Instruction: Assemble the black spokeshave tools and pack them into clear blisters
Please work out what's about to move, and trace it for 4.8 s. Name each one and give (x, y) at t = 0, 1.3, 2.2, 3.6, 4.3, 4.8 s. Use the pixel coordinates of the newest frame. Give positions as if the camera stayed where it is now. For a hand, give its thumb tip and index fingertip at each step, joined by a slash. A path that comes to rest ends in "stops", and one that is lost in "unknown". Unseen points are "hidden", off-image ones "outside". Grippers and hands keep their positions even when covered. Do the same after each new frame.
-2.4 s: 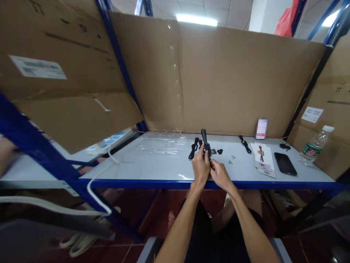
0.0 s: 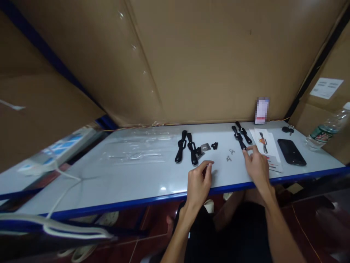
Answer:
black spokeshave: (191, 147) (196, 140) (199, 160) (179, 157) (196, 159) (196, 160)
flat steel blade: (206, 148) (206, 148) (206, 148) (212, 139) (207, 156) (205, 156)
left hand: (211, 163)/(216, 164) (193, 147)/(192, 143) (207, 155)/(205, 155) (190, 153)/(192, 149) (200, 153)/(199, 158) (203, 154)/(201, 158)
right hand: (245, 150)/(246, 150) (235, 197)/(232, 194) (243, 165)/(241, 167) (209, 140)/(213, 140) (207, 152)/(207, 147) (206, 154)/(210, 149)

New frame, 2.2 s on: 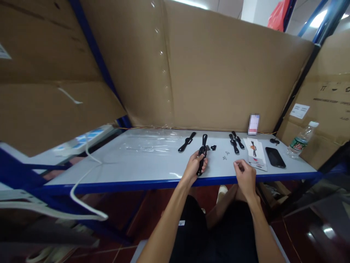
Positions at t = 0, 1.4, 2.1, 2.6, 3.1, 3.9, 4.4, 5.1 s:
black spokeshave: (203, 152) (190, 148) (201, 150) (201, 151) (205, 150) (191, 149) stops
flat steel blade: (208, 148) (211, 144) (207, 154) (206, 153) (206, 152) (191, 147) (192, 147) hidden
small black cap iron: (213, 148) hidden hidden hidden hidden (218, 147) (218, 144) (197, 146)
left hand: (207, 153)/(205, 153) (195, 148)/(196, 148) (202, 150)/(201, 155) (205, 150)/(202, 155) (207, 152)/(205, 156) (195, 148)/(192, 154) (196, 148)/(195, 154) (192, 145)/(197, 151)
right hand: (234, 162)/(233, 165) (209, 145)/(212, 145) (207, 151)/(207, 149) (207, 152)/(209, 150) (207, 151)/(209, 151) (220, 148)/(222, 146) (217, 142)/(217, 141) (195, 147)/(196, 148)

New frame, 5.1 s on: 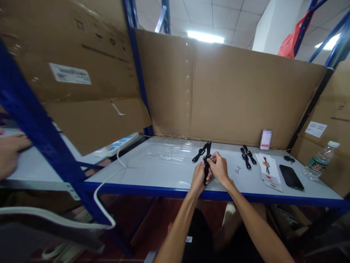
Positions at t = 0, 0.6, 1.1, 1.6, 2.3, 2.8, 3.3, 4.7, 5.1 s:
black spokeshave: (207, 161) (208, 159) (210, 160) (210, 161) (211, 161) (212, 161) (211, 163) (211, 168) (211, 168)
small silver screw: hidden hidden hidden hidden (237, 169) (214, 159) (210, 160) (209, 163) (210, 164)
left hand: (207, 158)/(211, 163) (205, 157)/(209, 168) (207, 157)/(211, 165) (212, 160)/(211, 167) (212, 161)/(209, 167) (214, 161)/(213, 166) (214, 161)/(213, 165) (217, 166)/(214, 165) (218, 166)/(214, 165)
right hand: (209, 159)/(210, 160) (209, 159)/(211, 157) (209, 159)/(211, 158) (209, 159)/(211, 159) (237, 171)/(236, 169) (215, 157)/(215, 159) (211, 157)/(210, 160) stops

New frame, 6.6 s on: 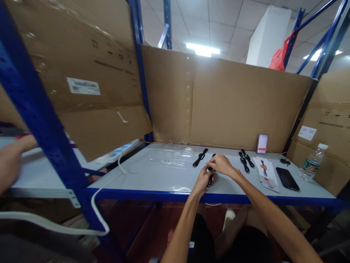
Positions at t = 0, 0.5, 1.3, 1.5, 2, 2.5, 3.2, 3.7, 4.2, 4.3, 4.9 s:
black spokeshave: (211, 170) (211, 170) (210, 169) (210, 169) (208, 166) (208, 163) (209, 163) (236, 162) (239, 161) stops
left hand: (216, 169)/(213, 167) (216, 169)/(213, 168) (216, 169)/(213, 168) (216, 168)/(212, 168) (212, 166)/(208, 165) (212, 165)/(210, 165) (213, 167)/(210, 167) (212, 166)/(211, 163) (212, 170)/(214, 168) (212, 171)/(215, 168) (211, 175)/(214, 170)
right hand: (208, 163)/(210, 168) (209, 161)/(211, 166) (211, 161)/(213, 166) (211, 161)/(212, 167) (217, 167)/(216, 175) (204, 180)/(208, 186) (203, 182)/(209, 189) (232, 171)/(233, 177) (241, 169)/(240, 173) (242, 168)/(241, 170) (239, 173)/(238, 170)

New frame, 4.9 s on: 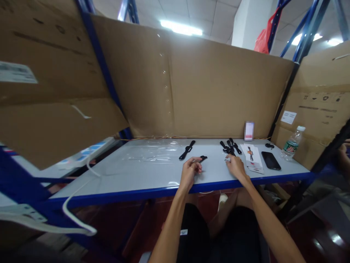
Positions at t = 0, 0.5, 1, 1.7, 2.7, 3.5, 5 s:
black spokeshave: (188, 150) (188, 150) (190, 149) (192, 149) (185, 155) (186, 158) (198, 159)
flat steel blade: (200, 159) (200, 159) (200, 159) (200, 159) (198, 161) (202, 161) (211, 178)
left hand: (199, 166)/(202, 160) (199, 159)/(200, 154) (198, 153)/(196, 150) (195, 150)/(193, 151) (185, 153)/(190, 157) (190, 157)/(187, 161) (203, 161)/(200, 160)
right hand: (228, 161)/(227, 158) (226, 161)/(228, 158) (226, 161)/(226, 160) (227, 161)/(225, 160) (199, 166)/(197, 159) (199, 170)/(200, 161) (212, 185)/(207, 182)

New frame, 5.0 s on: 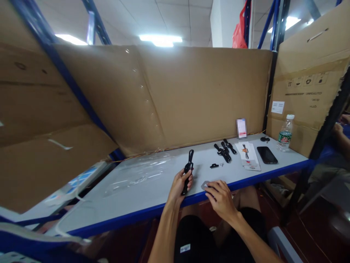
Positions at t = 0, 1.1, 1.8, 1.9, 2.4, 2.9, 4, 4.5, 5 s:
black spokeshave: (188, 169) (190, 168) (197, 167) (197, 167) (196, 168) (200, 168) (191, 167) stops
flat steel blade: (206, 186) (207, 166) (205, 169) (206, 168) (207, 168) (203, 168) (194, 165) stops
small black cap iron: (214, 166) (214, 166) (214, 166) (214, 166) (214, 166) (214, 166) (214, 166) (202, 166) (171, 163)
left hand: (193, 170)/(192, 169) (196, 167)/(196, 167) (200, 169)/(198, 170) (200, 169)/(199, 170) (199, 169)/(198, 171) (202, 170)/(203, 174) (193, 165)/(192, 171) stops
right hand: (208, 193)/(202, 190) (206, 167)/(209, 166) (206, 167)/(209, 169) (206, 167)/(208, 169) (207, 166)/(209, 169) (205, 168)/(207, 172) (221, 163)/(219, 161) (216, 165)/(215, 163) (198, 157)/(199, 156)

